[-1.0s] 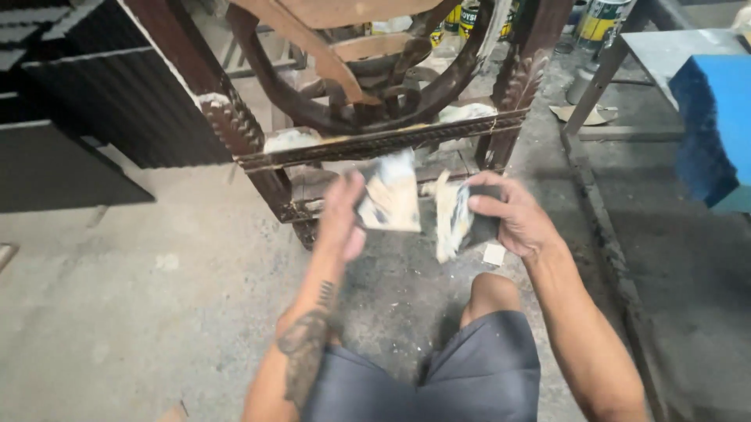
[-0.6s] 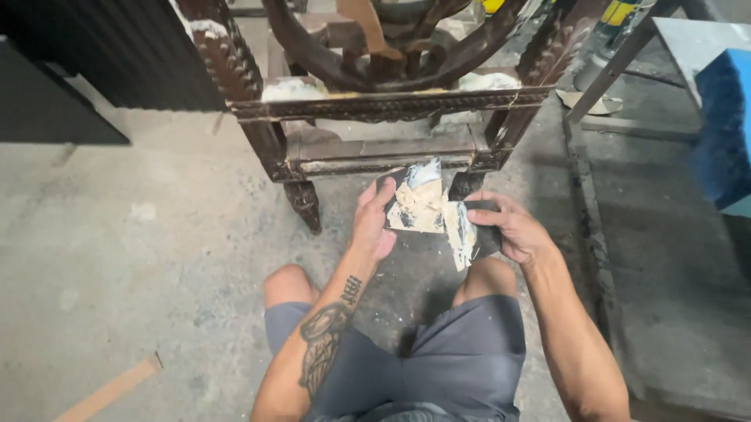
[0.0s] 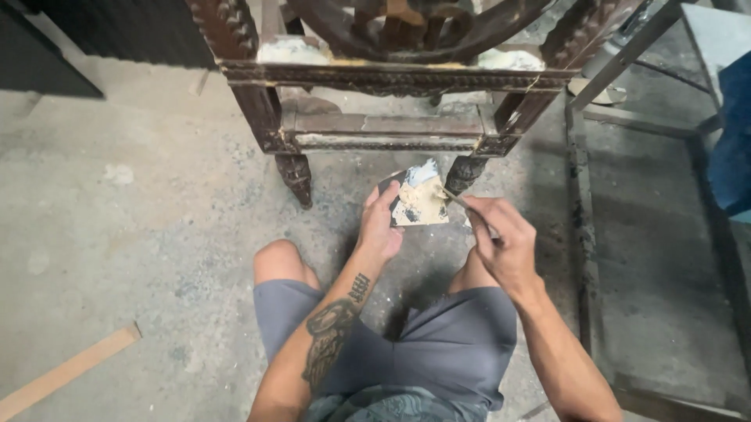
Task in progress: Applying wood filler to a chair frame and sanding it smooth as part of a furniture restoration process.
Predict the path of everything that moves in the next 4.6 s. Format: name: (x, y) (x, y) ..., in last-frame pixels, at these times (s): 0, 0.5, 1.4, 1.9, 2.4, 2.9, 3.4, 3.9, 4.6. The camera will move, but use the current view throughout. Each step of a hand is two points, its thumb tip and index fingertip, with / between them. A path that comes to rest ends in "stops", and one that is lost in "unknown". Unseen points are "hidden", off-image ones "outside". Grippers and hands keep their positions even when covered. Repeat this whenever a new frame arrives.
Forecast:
filler-covered metal scraper: (418, 197) (421, 208) (414, 195) (405, 201) (414, 213) (411, 218) (412, 205) (420, 206) (374, 151)
dark scraper with filler on its edge: (467, 209) (464, 202) (456, 224) (442, 215) (445, 188) (448, 185) (459, 198) (468, 195) (489, 198)
left hand: (398, 182)/(393, 177) (406, 188)/(402, 178) (397, 198)/(399, 178) (390, 199)/(397, 181) (396, 198)/(403, 186) (396, 198)/(405, 187) (391, 190)/(397, 176) (398, 200)/(404, 185) (333, 134)/(336, 143)
right hand: (462, 210)/(458, 201) (468, 222)/(451, 203) (455, 238)/(445, 210) (442, 252)/(424, 217) (467, 217)/(436, 199) (457, 215)/(432, 200) (475, 228)/(451, 207) (470, 226)/(442, 205) (504, 213)/(511, 178)

